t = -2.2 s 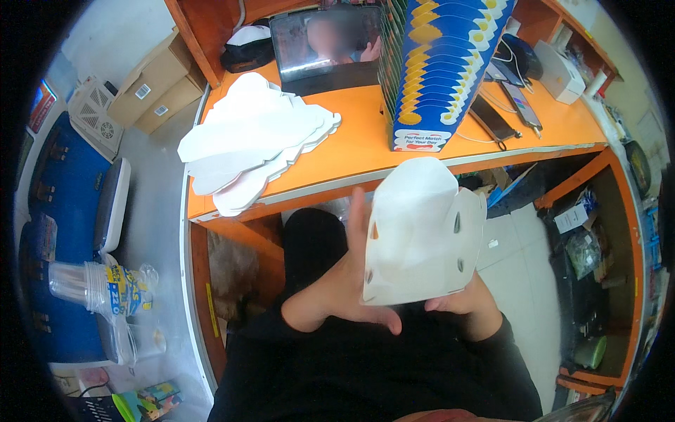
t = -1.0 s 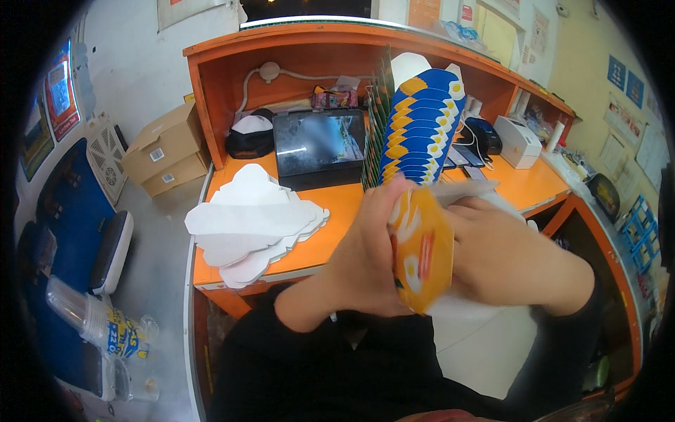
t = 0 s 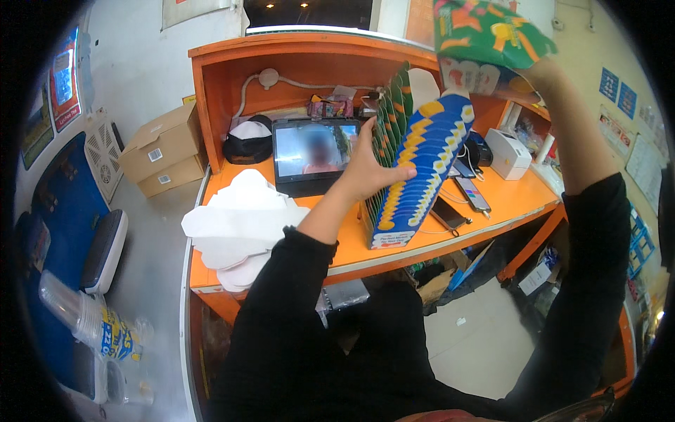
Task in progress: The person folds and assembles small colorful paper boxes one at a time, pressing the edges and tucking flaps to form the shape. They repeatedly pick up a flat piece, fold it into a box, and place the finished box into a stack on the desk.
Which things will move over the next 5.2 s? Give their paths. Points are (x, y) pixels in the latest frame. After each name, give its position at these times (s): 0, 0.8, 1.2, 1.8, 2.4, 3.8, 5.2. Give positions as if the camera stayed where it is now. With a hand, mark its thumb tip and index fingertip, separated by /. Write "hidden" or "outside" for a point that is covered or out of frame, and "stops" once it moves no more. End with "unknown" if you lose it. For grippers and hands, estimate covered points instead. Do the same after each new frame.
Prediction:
colorful paper box: (487, 47) (471, 102) (453, 67) (453, 67) (453, 67) hidden hidden
colorful paper box: (246, 219) (246, 219) (246, 219) (237, 222) (238, 221) (380, 300) (382, 332)
tall stack of nested paper boxes: (413, 164) (433, 167) (427, 152) (399, 186) stops
left hand: (414, 175)/(378, 117) (427, 193)/(388, 121) (402, 180)/(357, 129) (332, 316)/(336, 306) (340, 331)/(344, 317) (274, 318)/(332, 301) (386, 321)/(387, 315)
right hand: (486, 79)/(482, 59) (449, 131)/(451, 121) (349, 16)/(350, 20) (260, 259)/(249, 245) (256, 251)/(262, 250) (418, 269)/(418, 270) (399, 318)/(389, 298)

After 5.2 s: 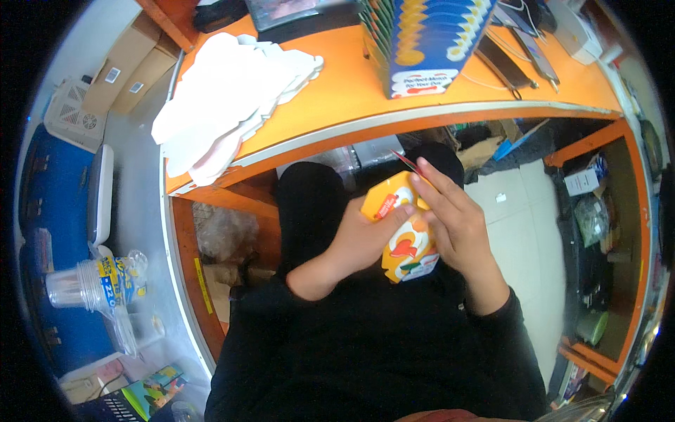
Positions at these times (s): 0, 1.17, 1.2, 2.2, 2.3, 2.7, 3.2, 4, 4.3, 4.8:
colorful paper box: (403, 227) (402, 238) (402, 236) (407, 237) (404, 232) (435, 197) (414, 220) (394, 210) (391, 219) (400, 245)
left hand: (411, 209)/(414, 199) (414, 218)/(419, 210) (413, 216)/(418, 208) (413, 216)/(424, 207) (408, 205)/(416, 195) (406, 252)/(414, 230) (381, 240)/(426, 226) (395, 216)/(403, 202) (396, 221)/(409, 208) (387, 281)/(412, 248)
right hand: (430, 207)/(417, 178) (425, 212)/(419, 178) (425, 211)/(419, 177) (423, 207)/(413, 189) (426, 202)/(418, 188) (466, 189)/(487, 158) (416, 258)/(415, 240) (429, 236)/(448, 234) (420, 239)/(439, 199) (408, 249)/(425, 194)

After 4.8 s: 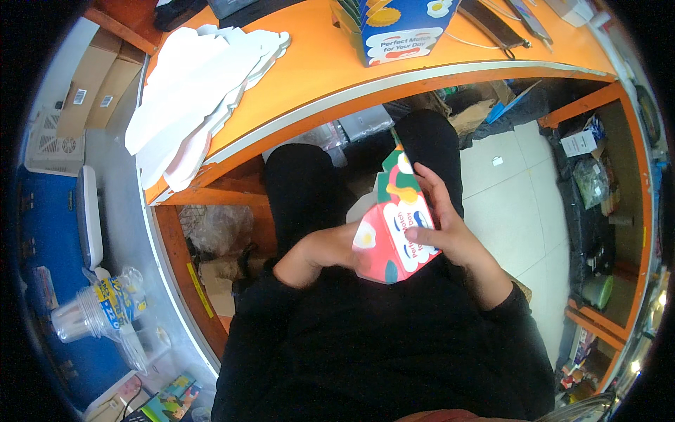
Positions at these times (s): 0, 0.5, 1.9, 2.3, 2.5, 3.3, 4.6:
colorful paper box: (394, 225) (389, 227) (380, 208) (378, 206) (378, 206) (396, 229) (409, 235)
left hand: (384, 266)/(409, 227) (389, 256)/(408, 234) (374, 202)/(395, 193) (366, 198)/(385, 185) (373, 208)/(386, 185) (386, 249)/(398, 221) (411, 241)/(420, 218)
right hand: (404, 229)/(417, 166) (411, 229)/(403, 220) (394, 231)/(407, 169) (419, 190)/(407, 160) (424, 190)/(412, 161) (423, 206)/(408, 179) (428, 221)/(414, 192)

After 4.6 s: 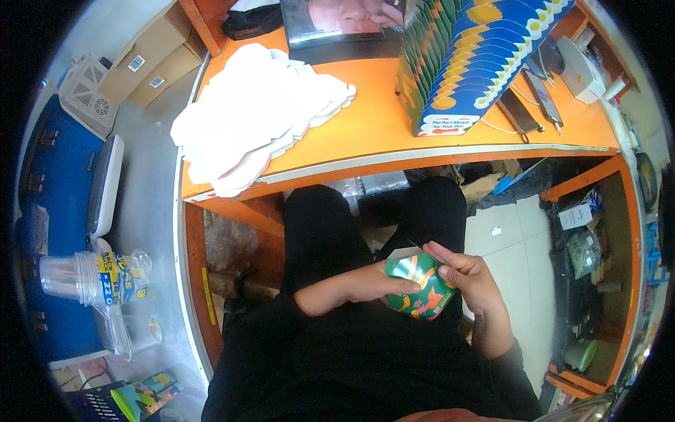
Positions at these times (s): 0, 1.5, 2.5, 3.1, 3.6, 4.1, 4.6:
colorful paper box: (418, 283) (477, 289) hidden hidden hidden hidden hidden
tall stack of nested paper boxes: (466, 61) (466, 61) (497, 30) (526, 30) (477, 20) (481, 6) (485, 13)
left hand: (420, 288)/(427, 271) (369, 236)/(447, 163) (505, 63)/outside (525, 84)/outside (476, 33)/outside (477, 34)/outside (325, 163)/(310, 131)
right hand: (437, 273)/(428, 247) (588, 304)/(584, 193) unknown

